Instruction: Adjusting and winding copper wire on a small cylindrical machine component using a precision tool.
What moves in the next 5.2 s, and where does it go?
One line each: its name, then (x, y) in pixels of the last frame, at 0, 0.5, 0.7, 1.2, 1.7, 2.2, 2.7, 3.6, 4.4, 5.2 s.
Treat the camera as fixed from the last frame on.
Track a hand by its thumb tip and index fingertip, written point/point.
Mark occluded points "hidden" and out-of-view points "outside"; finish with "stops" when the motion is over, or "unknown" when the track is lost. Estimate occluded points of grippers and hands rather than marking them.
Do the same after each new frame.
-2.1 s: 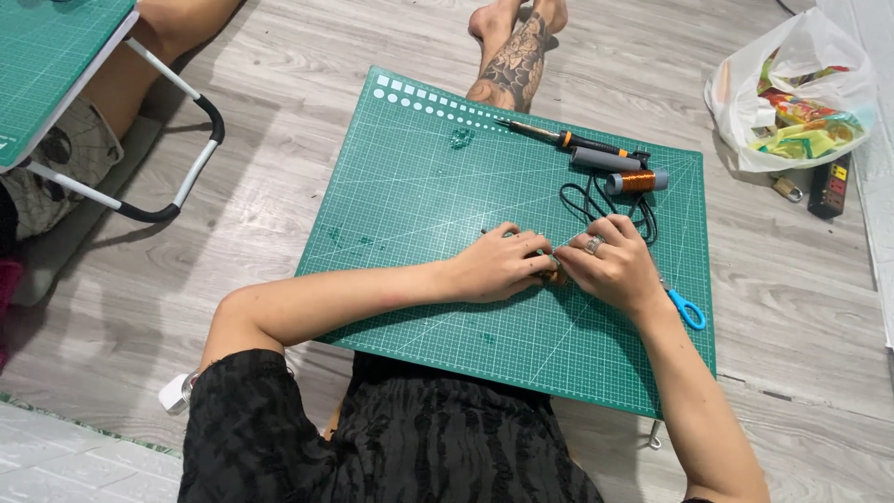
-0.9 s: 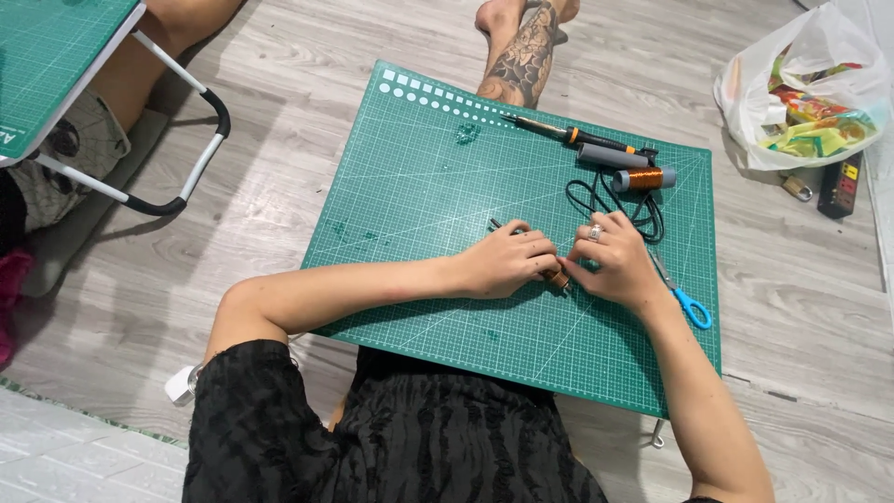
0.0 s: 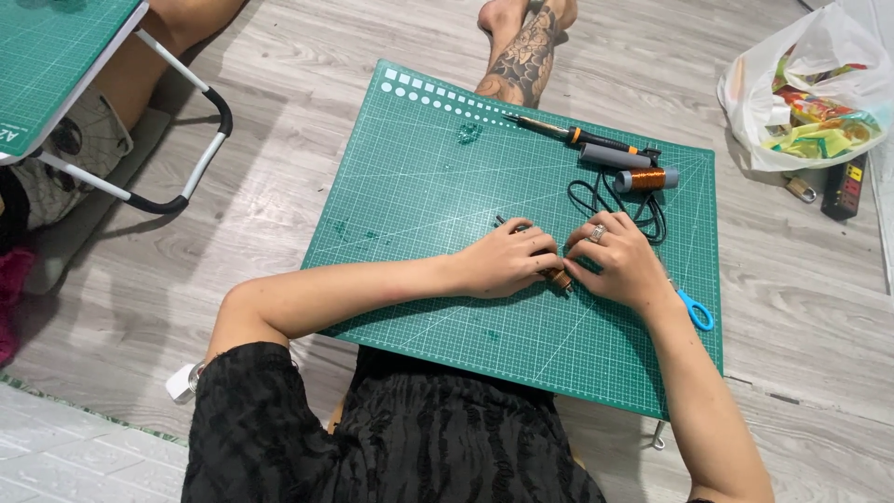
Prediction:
small cylindrical rotor with copper winding: (538, 258) (538, 257) (536, 255) (537, 255) (537, 256) (537, 257) (535, 258) (529, 253) (521, 286) (506, 343)
left hand: (541, 273)/(554, 263) (541, 272)/(554, 263) (542, 270)/(552, 260) (543, 269)/(552, 260) (545, 271)/(555, 262) (543, 272)/(554, 262) (539, 274)/(552, 261) (544, 264)/(551, 246) (541, 312)/(540, 293) (512, 372)/(503, 358)
right hand: (562, 258)/(574, 257) (560, 259)/(582, 261) (556, 255)/(584, 263) (559, 257)/(589, 263) (561, 256)/(586, 257) (561, 255)/(584, 256) (560, 259)/(582, 255) (552, 260)/(568, 267) (547, 254)/(569, 275) (512, 288)/(517, 282)

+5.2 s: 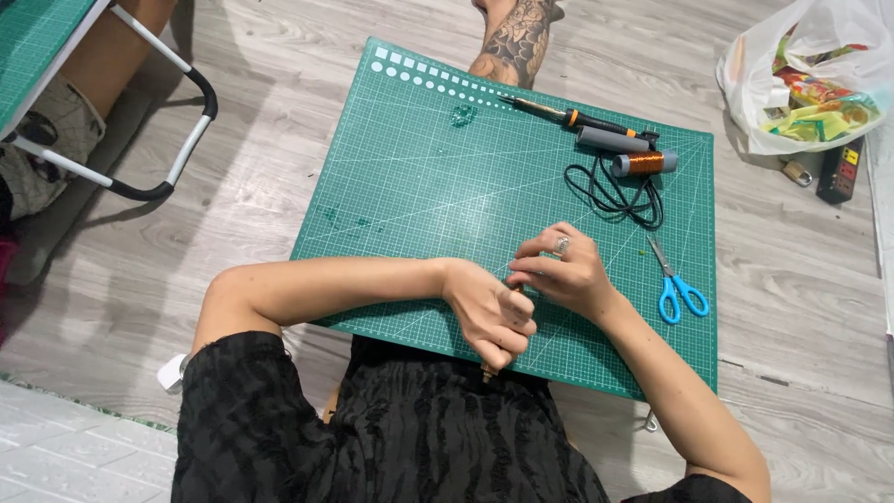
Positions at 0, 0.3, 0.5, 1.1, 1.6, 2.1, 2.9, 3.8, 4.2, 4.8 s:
small cylindrical rotor with copper winding: (503, 330) (504, 325) (507, 314) (514, 300) (508, 316) (507, 314) (511, 322) (515, 305) (513, 311) (511, 314)
left hand: (509, 359)/(500, 345) (510, 360)/(499, 350) (519, 353)/(504, 344) (535, 328)/(520, 318) (514, 352)/(508, 338) (512, 353)/(506, 339) (514, 360)/(509, 346) (528, 337)/(520, 323) (528, 344)/(517, 333) (521, 354)/(511, 337)
right hand: (509, 274)/(514, 268) (533, 248)/(529, 251) (528, 241)/(525, 235) (636, 212)/(583, 250) (537, 256)/(538, 255) (546, 239)/(544, 238) (545, 230)/(550, 233) (601, 199)/(606, 208) (601, 197)/(558, 208) (537, 253)/(534, 251)

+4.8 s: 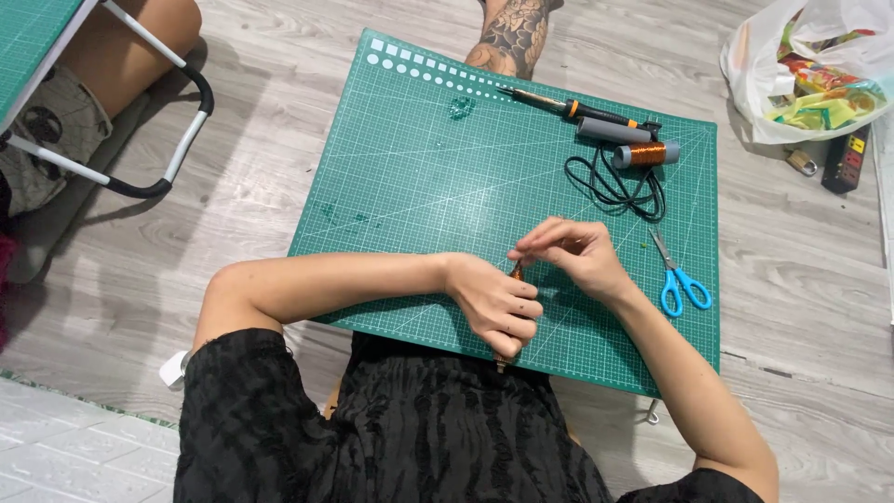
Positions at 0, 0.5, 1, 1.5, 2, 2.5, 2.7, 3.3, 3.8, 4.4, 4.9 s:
small cylindrical rotor with copper winding: (510, 310) (509, 307) (509, 309) (522, 264) (519, 250) (520, 250) (520, 249) (520, 251) (529, 248) (520, 236) (523, 216)
left hand: (520, 350)/(510, 334) (520, 346)/(510, 330) (519, 343)/(511, 330) (551, 292)/(543, 269) (543, 261)/(539, 244) (536, 262)/(539, 243) (536, 260)/(538, 241) (530, 264)/(542, 248) (536, 249)/(549, 249) (539, 238)/(543, 219) (536, 226)/(535, 208)
right hand: (536, 249)/(533, 246) (568, 210)/(551, 207) (639, 180)/(641, 167) (635, 178)/(652, 169) (576, 248)/(552, 229) (550, 251)/(540, 229) (553, 246)/(545, 242) (563, 229)/(556, 221) (571, 223)/(569, 224) (564, 225)/(562, 226) (560, 228)/(547, 225)

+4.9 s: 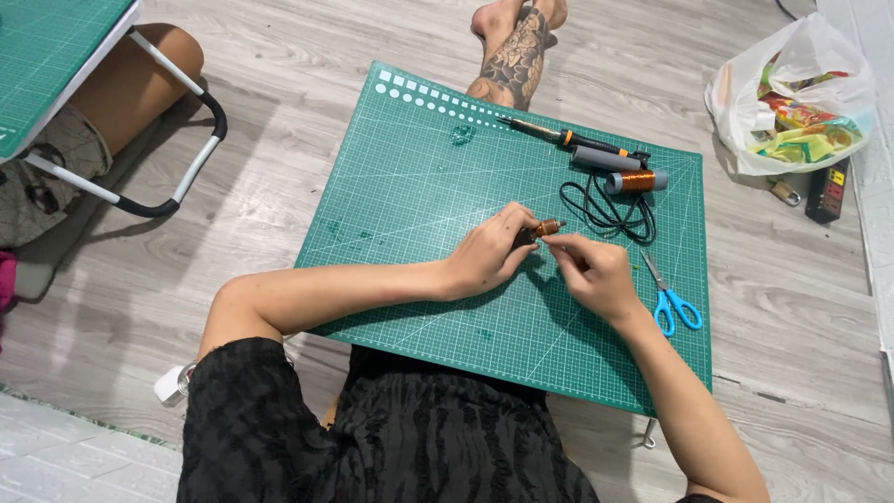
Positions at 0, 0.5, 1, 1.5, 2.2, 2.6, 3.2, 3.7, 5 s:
small cylindrical rotor with copper winding: (521, 235) (531, 245) (527, 254) (520, 234) (537, 257) (531, 261) (523, 238) (533, 267) (524, 239)
left hand: (534, 244)/(533, 227) (543, 253)/(542, 239) (542, 260)/(544, 251) (540, 241)/(540, 222) (546, 268)/(553, 250) (543, 269)/(549, 257) (538, 238)/(544, 219) (545, 280)/(555, 258) (541, 242)/(541, 227)
right hand: (557, 247)/(544, 243) (568, 249)/(550, 239) (567, 243)/(567, 244) (564, 249)/(547, 246) (572, 254)/(551, 241) (570, 237)/(567, 236) (563, 247)/(546, 243) (564, 248)/(560, 248) (566, 250)/(553, 225)

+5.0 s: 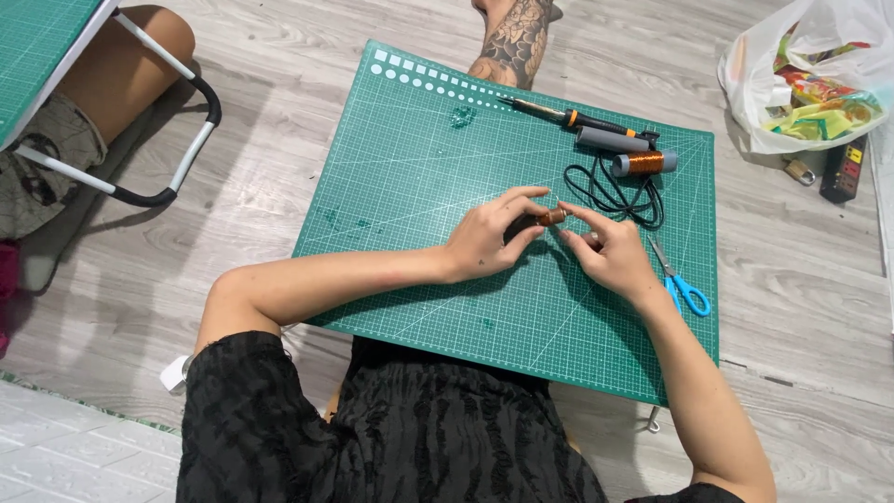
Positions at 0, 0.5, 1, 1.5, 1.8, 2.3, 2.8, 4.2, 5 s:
small cylindrical rotor with copper winding: (525, 225) (521, 211) (530, 233) (534, 260) stops
left hand: (543, 227)/(543, 212) (539, 209)/(538, 195) (547, 236)/(554, 227) (547, 272)/(558, 244) (546, 271)/(559, 238) (546, 281)/(556, 249) (548, 276)/(556, 252) (546, 270)/(554, 245) (543, 271)/(561, 223)
right hand: (569, 236)/(556, 210) (557, 237)/(543, 233) (575, 229)/(549, 228) (567, 225)/(566, 230) (574, 229)/(567, 236) (576, 220)/(571, 227) (573, 233)/(567, 230) stops

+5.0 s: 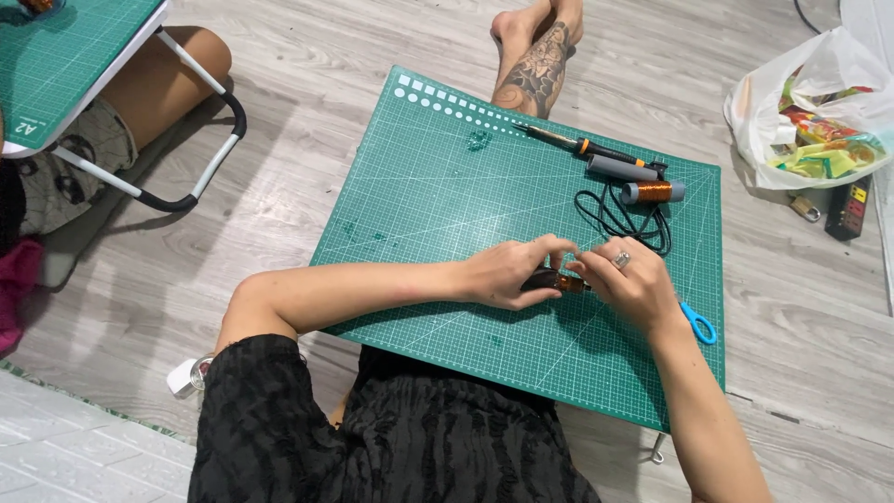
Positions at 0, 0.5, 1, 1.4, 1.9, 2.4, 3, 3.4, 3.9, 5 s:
small cylindrical rotor with copper winding: (546, 278) (547, 276) (547, 276) (544, 262) (537, 242) (553, 261) (550, 257) (551, 273) (548, 272) (536, 242)
left hand: (555, 290)/(575, 245) (555, 291)/(579, 226) (561, 291)/(568, 261) (561, 271)/(559, 260) (553, 246)/(552, 233) (562, 269)/(562, 256) (557, 264)/(561, 251) (562, 283)/(567, 272) (563, 282)/(563, 267) (551, 243)/(562, 242)
right hand: (579, 258)/(581, 256) (577, 263)/(582, 263) (575, 259)/(591, 260) (570, 263)/(585, 264) (562, 257)/(560, 250) (573, 266)/(571, 264) (565, 265)/(568, 274) (584, 260)/(582, 255) (571, 273)/(574, 275) (567, 274)/(558, 259)

